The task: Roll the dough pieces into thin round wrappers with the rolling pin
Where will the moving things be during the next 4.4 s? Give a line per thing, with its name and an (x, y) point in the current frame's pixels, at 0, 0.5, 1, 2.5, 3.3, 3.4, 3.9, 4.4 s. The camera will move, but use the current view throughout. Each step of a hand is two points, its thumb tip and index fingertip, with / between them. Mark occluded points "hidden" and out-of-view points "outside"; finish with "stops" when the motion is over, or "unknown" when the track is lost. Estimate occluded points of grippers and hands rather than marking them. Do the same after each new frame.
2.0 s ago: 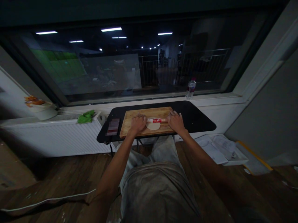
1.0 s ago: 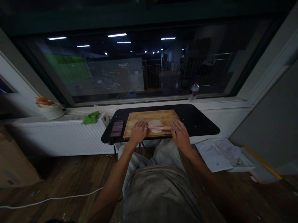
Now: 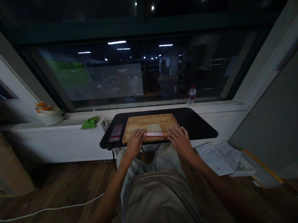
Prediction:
wooden rolling pin with red and white label: (156, 134) (164, 118) (160, 119) (155, 125) (154, 126) (154, 128) (156, 130) (156, 131)
left hand: (144, 136)/(147, 130) (163, 133)/(154, 129) (154, 135)/(152, 125) (146, 123)/(146, 120) (144, 125)/(145, 124) (144, 126)/(144, 125) (144, 127)/(144, 125) (145, 130)/(146, 129)
right hand: (168, 137)/(165, 129) (174, 126)/(173, 121) (171, 127)/(170, 121) (160, 118)/(159, 118) (161, 121)/(161, 122) (161, 121)/(161, 122) (162, 123)/(162, 124) (163, 127)/(163, 124)

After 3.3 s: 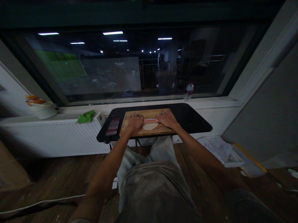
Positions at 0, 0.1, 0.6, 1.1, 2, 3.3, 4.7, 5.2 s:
wooden rolling pin with red and white label: (152, 121) (152, 122) (153, 124) (153, 125) (154, 129) (152, 120) (153, 122) (153, 123)
left hand: (141, 120)/(143, 118) (141, 120)/(142, 120) (142, 121)/(142, 119) (143, 124)/(143, 124) (143, 130)/(145, 125) (144, 118)/(142, 117) (146, 121)/(143, 119) unknown
right hand: (158, 116)/(159, 116) (158, 116)/(159, 117) (159, 118)/(160, 118) (161, 121)/(160, 118) (162, 127)/(161, 122) (156, 112)/(156, 111) (161, 118)/(161, 119) (160, 120)/(161, 120)

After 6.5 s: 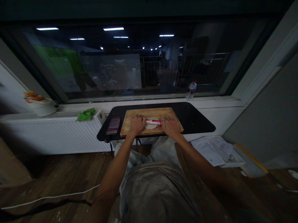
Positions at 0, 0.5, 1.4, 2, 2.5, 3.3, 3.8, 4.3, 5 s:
left hand: (144, 117)/(144, 120) (145, 116)/(144, 118) (144, 116)/(143, 118) (145, 115)/(144, 118) (146, 116)/(144, 119) (148, 120)/(146, 121) (150, 124)/(149, 119) (148, 128)/(150, 122) (150, 128)/(149, 120)
right hand: (162, 118)/(164, 120) (160, 113)/(160, 112) (153, 110)/(153, 108) (155, 109)/(154, 109) (156, 110)/(156, 107) (161, 115)/(159, 114) (163, 116)/(162, 115) (164, 118)/(163, 117) (162, 116)/(160, 112)

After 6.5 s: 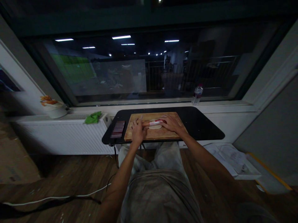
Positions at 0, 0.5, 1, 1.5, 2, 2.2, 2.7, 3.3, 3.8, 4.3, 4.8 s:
wooden rolling pin with red and white label: (155, 123) (154, 121) (153, 119) (154, 120) (154, 121) (155, 122) (155, 124) (154, 126) (154, 128) stops
left hand: (146, 126)/(142, 116) (145, 120)/(144, 121) (147, 117)/(146, 115) (145, 119)/(145, 118) (144, 120)/(143, 121) (144, 121)/(144, 122) (144, 125)/(144, 125) (144, 125)/(145, 125) (144, 126)/(146, 125) (143, 132)/(146, 127) (146, 127)/(146, 124)
right hand: (159, 122)/(157, 120) (158, 121)/(156, 118) (160, 115)/(159, 111) (161, 117)/(160, 114) (163, 119)/(163, 119) (163, 119)/(162, 119) (162, 121)/(163, 121) (162, 125)/(161, 122) (162, 127)/(161, 123) (163, 130)/(161, 127) (162, 129)/(160, 124)

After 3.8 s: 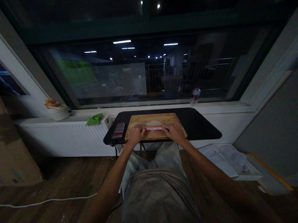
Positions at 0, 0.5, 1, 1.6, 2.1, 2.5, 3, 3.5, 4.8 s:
wooden rolling pin with red and white label: (154, 129) (154, 131) (154, 130) (155, 126) (155, 123) (155, 123) (155, 123) stops
left hand: (144, 127)/(146, 126) (143, 133)/(146, 128) (146, 128)/(146, 125) (147, 123)/(146, 122) (146, 120)/(144, 122) (147, 120)/(145, 121) (147, 121)/(145, 122) (148, 126)/(147, 120) (147, 120)/(144, 125)
right hand: (162, 128)/(161, 124) (163, 131)/(161, 128) (162, 130)/(160, 124) (160, 122)/(159, 120) (159, 118)/(159, 118) (158, 116)/(159, 117) (160, 120)/(157, 117) (161, 122)/(159, 119) (162, 120)/(162, 122)

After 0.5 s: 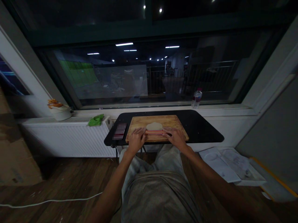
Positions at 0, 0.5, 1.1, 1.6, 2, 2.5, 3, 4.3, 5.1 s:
wooden rolling pin with red and white label: (155, 133) (155, 132) (155, 128) (155, 125) stops
left hand: (143, 134)/(147, 129) (147, 130)/(147, 127) (147, 125)/(147, 124) (147, 122)/(145, 123) (148, 122)/(146, 123) (148, 122)/(146, 123) (148, 128)/(147, 121) (148, 121)/(144, 127) (148, 123)/(145, 125)
right hand: (163, 133)/(161, 130) (162, 132)/(161, 126) (161, 124)/(160, 122) (160, 120)/(160, 119) (159, 117)/(159, 119) (161, 122)/(158, 119) (162, 124)/(160, 121) (162, 122)/(163, 123) (160, 117)/(159, 119)

